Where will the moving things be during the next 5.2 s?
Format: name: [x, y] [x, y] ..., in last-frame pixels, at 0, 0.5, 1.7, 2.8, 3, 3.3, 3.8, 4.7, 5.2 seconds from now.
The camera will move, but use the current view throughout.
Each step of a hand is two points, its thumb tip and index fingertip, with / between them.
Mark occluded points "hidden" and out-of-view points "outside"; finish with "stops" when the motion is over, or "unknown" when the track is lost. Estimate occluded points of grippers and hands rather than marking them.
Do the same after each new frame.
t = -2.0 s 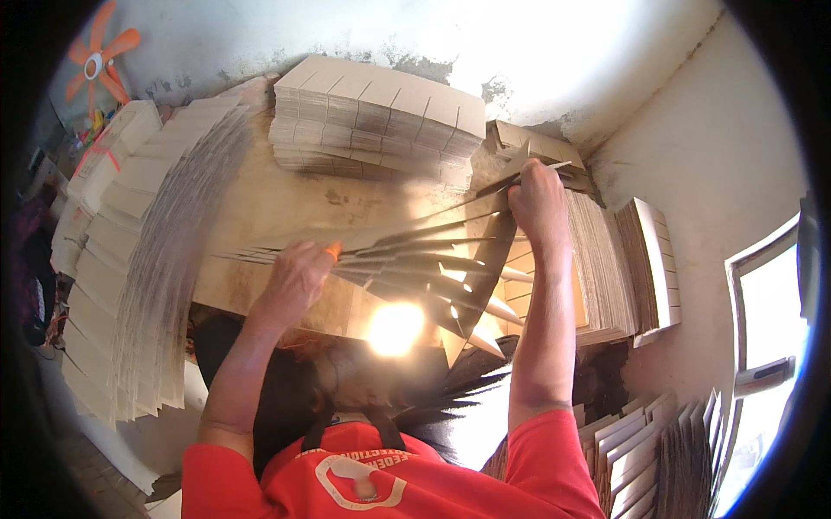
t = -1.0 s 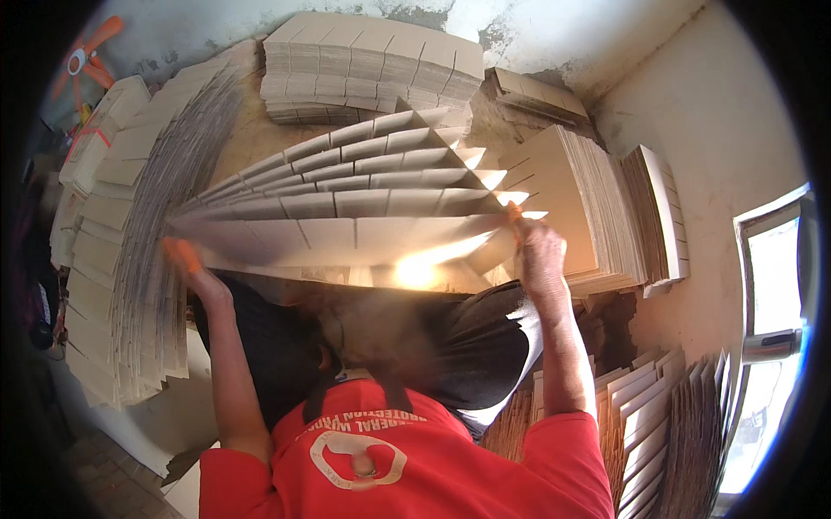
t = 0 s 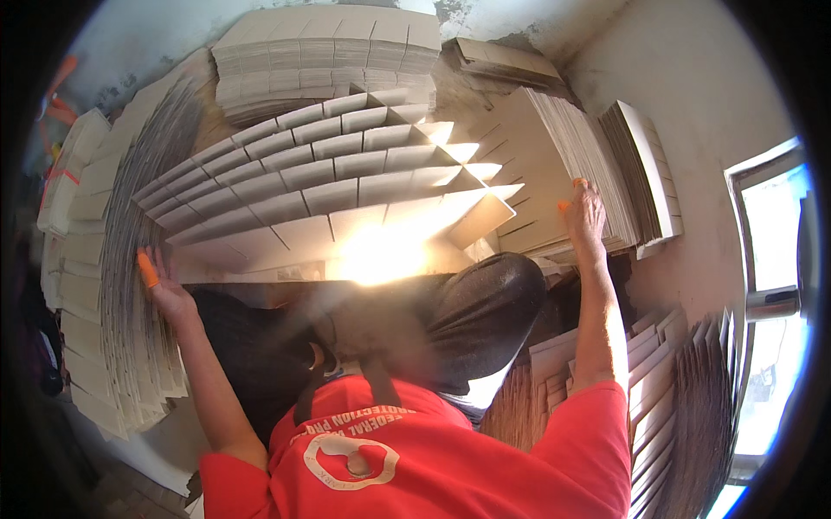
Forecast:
cardboard divider grid: [331, 182] [331, 182] [294, 187] [298, 193] [300, 194] [320, 184] [345, 177] [345, 177] [267, 197]
short slotted cardboard sheet: [530, 169] [555, 81] [440, 112] [400, 126] [369, 124] [368, 138] [374, 148] [374, 148] hidden
short slotted cardboard sheet: hidden [535, 221] [535, 221] [535, 221] [535, 221] [535, 221] [530, 174] [497, 90] [382, 123]
left hand: [139, 262]/[140, 247] [240, 252]/[223, 219] [382, 219]/[375, 203] [288, 115]/[287, 113] [283, 114]/[285, 114] [292, 110]/[291, 107] [251, 183]/[250, 141] [304, 253]/[290, 221] [336, 244]/[332, 232]
right hand: [566, 199]/[576, 185] [607, 135]/[627, 100] [532, 145]/[532, 93] [497, 172]/[488, 123] [463, 192]/[440, 145] [455, 218]/[420, 174] [564, 208]/[580, 184] [587, 128]/[603, 94] [493, 113]/[499, 62]

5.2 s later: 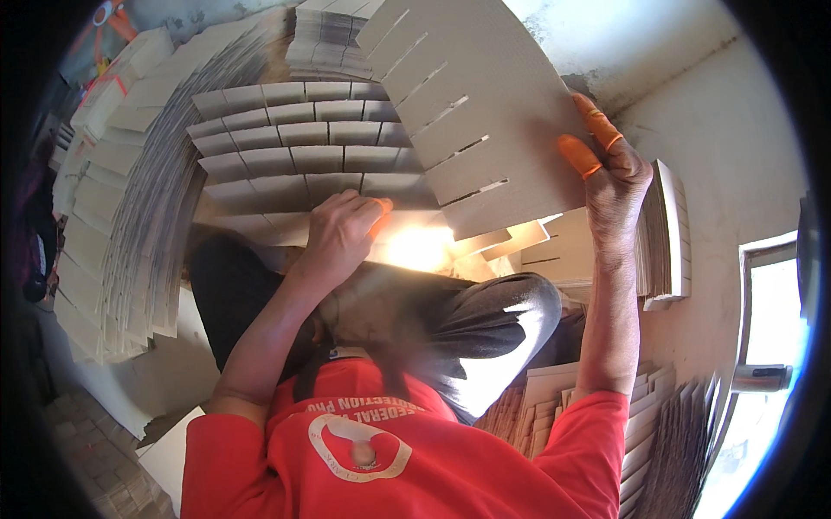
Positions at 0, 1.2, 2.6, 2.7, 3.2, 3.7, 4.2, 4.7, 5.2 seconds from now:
cardboard divider grid: [331, 156] [309, 152] [350, 157] [374, 156] [378, 158] [378, 158] [299, 149] [292, 149] [315, 151]
short slotted cardboard sheet: [474, 117] [445, 118] [397, 146] [397, 146] [397, 146] [397, 146] hidden hidden hidden
short slotted cardboard sheet: [565, 253] [565, 253] [565, 253] [565, 253] [570, 201] [624, 140] [405, 107] [369, 128] [328, 116]
left hand: [382, 220]/[384, 208] [386, 218]/[388, 208] [390, 227]/[395, 200] [373, 228]/[378, 190] [311, 207]/[309, 175] [308, 212]/[303, 180] [337, 219]/[336, 206] [339, 212]/[341, 199] [343, 214]/[342, 205]
right hand: [565, 138]/[580, 96] [532, 162]/[541, 124] [500, 180]/[501, 164] [573, 194]/[589, 170] [599, 232]/[607, 231] [659, 199]/[661, 191] [524, 116]/[522, 77] [433, 136]/[432, 126] [379, 145]/[370, 135]

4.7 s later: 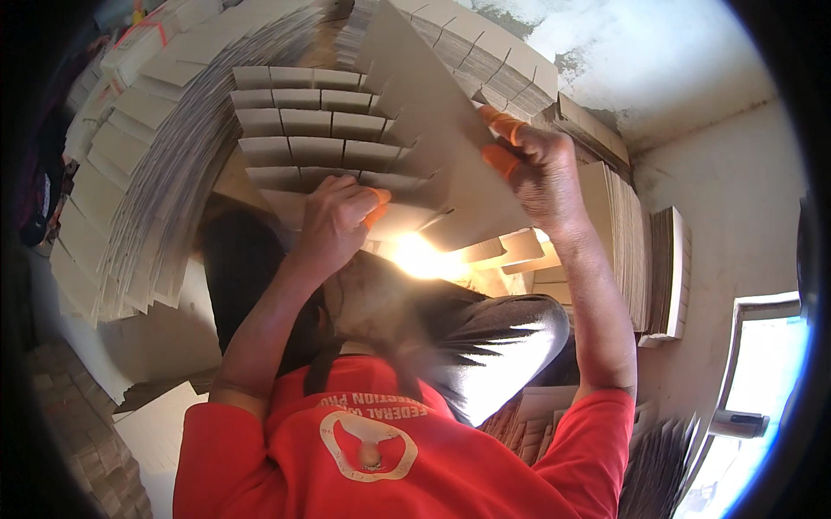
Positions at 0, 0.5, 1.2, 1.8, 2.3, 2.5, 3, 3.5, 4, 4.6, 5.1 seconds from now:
cardboard divider grid: [338, 136] [359, 143] [403, 153] [414, 155] [414, 155] [414, 155] [329, 128] [320, 127] [318, 131] [316, 132] [396, 140]
short slotted cardboard sheet: [441, 136] [393, 113] [397, 130] [403, 137] [403, 137] [403, 137] hidden hidden hidden hidden hidden
short slotted cardboard sheet: [582, 227] [582, 227] [582, 227] [582, 227] [605, 225] [678, 186] [452, 116] [429, 102] [402, 109] [371, 117] [349, 112]
left hand: [380, 210]/[384, 197] [382, 211]/[383, 203] [393, 213]/[391, 209] [425, 237]/[432, 166] [387, 175]/[394, 115] [320, 188]/[311, 143] [337, 197]/[341, 181] [336, 196]/[339, 186] [339, 197]/[343, 185] [344, 200]/[345, 187] [358, 219]/[365, 208]
right hand: [490, 155]/[491, 145] [434, 152]/[426, 140] [453, 235]/[435, 183] [592, 275]/[616, 258] [628, 266]/[633, 268] [667, 249]/[678, 249] [541, 145]/[553, 98] [509, 127]/[515, 71] [482, 125]/[482, 92] [441, 140]/[433, 123] [414, 196]/[391, 138]

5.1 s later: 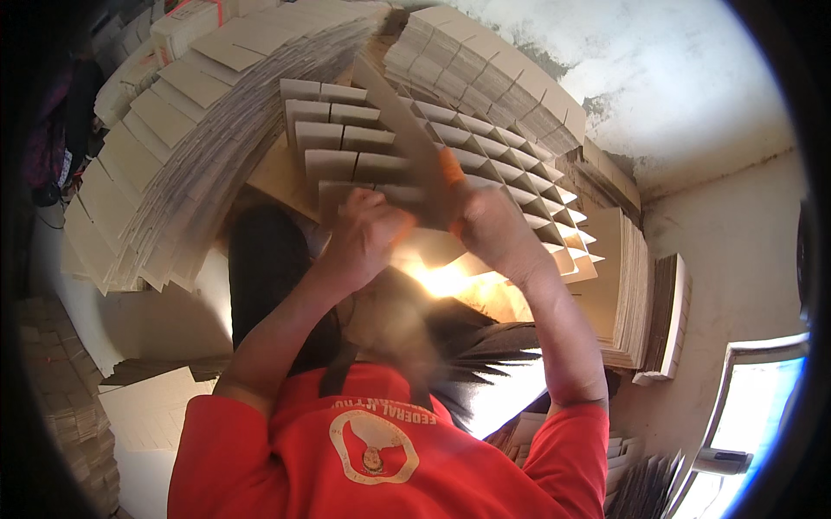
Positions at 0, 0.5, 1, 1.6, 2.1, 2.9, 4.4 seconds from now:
cardboard divider grid: [435, 162] [445, 186] [445, 186] [445, 186] [445, 186] [445, 186] [333, 156]
short slotted cardboard sheet: [405, 130] [408, 165] [408, 165] [408, 165] [408, 165] [408, 165] hidden
short slotted cardboard sheet: [597, 279] [597, 279] [597, 279] [619, 264] [612, 265] [669, 245] [410, 145]
left hand: [398, 231]/[406, 223] [394, 244]/[403, 197] [346, 224]/[344, 186] [331, 218]/[327, 184] [330, 220]/[325, 187] [318, 218]/[315, 185] [357, 229]/[356, 216]
right hand: [454, 218]/[441, 161] [592, 247]/[607, 232] [611, 303]/[622, 300] [638, 297]/[640, 298] [638, 297]/[637, 300] [680, 291]/[679, 295] [488, 156]/[485, 133]

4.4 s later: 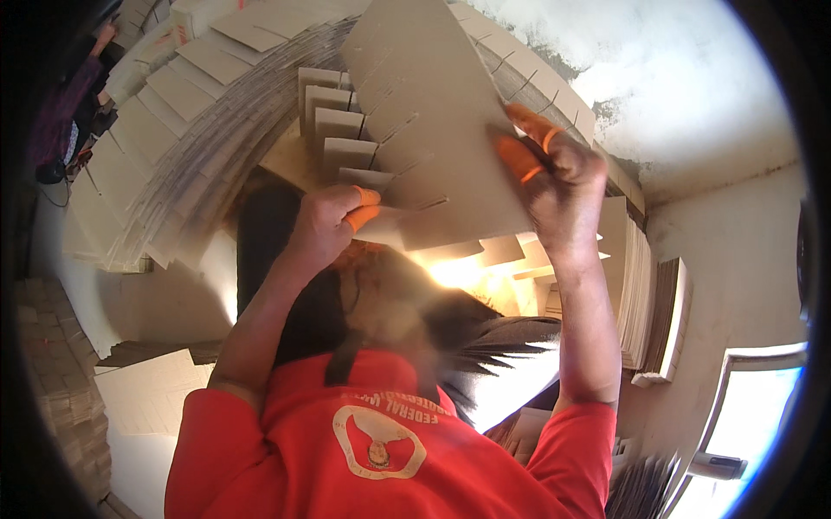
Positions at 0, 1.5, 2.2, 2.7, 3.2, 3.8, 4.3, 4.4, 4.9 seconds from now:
cardboard divider grid: [348, 143] [438, 167] [461, 177] [467, 216] [567, 89] [229, 21] [246, 26] stops
short slotted cardboard sheet: [435, 130] [375, 147] hidden hidden hidden hidden hidden hidden hidden
short slotted cardboard sheet: [610, 259] [610, 259] [610, 259] [610, 259] [610, 259] [611, 258] [689, 200] [695, 187] [657, 146]
left hand: [373, 212]/[372, 200] [385, 230]/[385, 218] [400, 224]/[444, 162] [412, 189]/[459, 141] [470, 23]/[464, 12] [205, 78]/[229, 42] [216, 101]/[225, 72] [244, 74]/[248, 45] [542, 111]/[555, 90]
right hand: [509, 145]/[507, 123] [418, 229]/[409, 226] [506, 221]/[520, 218] [504, 256]/[519, 251] [659, 309]/[672, 310] [621, 297]/[629, 296] [664, 299]/[676, 297] [660, 274]/[671, 272] [631, 212]/[625, 222]

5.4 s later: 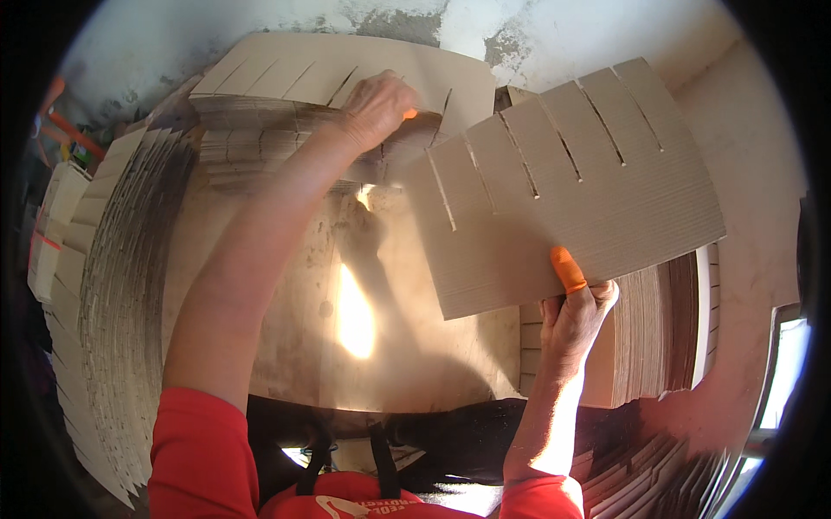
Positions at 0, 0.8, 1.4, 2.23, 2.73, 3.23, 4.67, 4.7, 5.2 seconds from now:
short slotted cardboard sheet: [565, 192] [604, 191] [597, 189] [573, 189] [567, 189] [580, 187] [547, 184] [550, 184] [566, 180]
long slotted cardboard strip: [344, 71] [323, 147] [322, 206] [355, 306] [364, 289] [362, 280] [384, 280] [382, 284] [373, 287]
long slotted cardboard strip: hidden [346, 73] [346, 73] [346, 73] [349, 79] [326, 111] [426, 264] [426, 266] [377, 258]
long slotted cardboard strip: hidden hidden hidden hidden hidden hidden [358, 77] [353, 73] [341, 84]
left hand: [396, 103]/[398, 100] [394, 172]/[398, 165] [392, 230]/[398, 223] [450, 205]/[433, 147] [392, 109]/[395, 104] [398, 126]/[407, 125] [386, 109]/[387, 101] [389, 110]/[390, 101] [395, 121]/[407, 113]
right hand: [560, 249]/[564, 266] [558, 250]/[559, 268] [551, 254]/[550, 266] [522, 257]/[519, 264] [521, 258]/[516, 260] [534, 253]/[530, 259] [482, 258]/[485, 250] [485, 257]/[488, 249] [505, 255]/[499, 264]

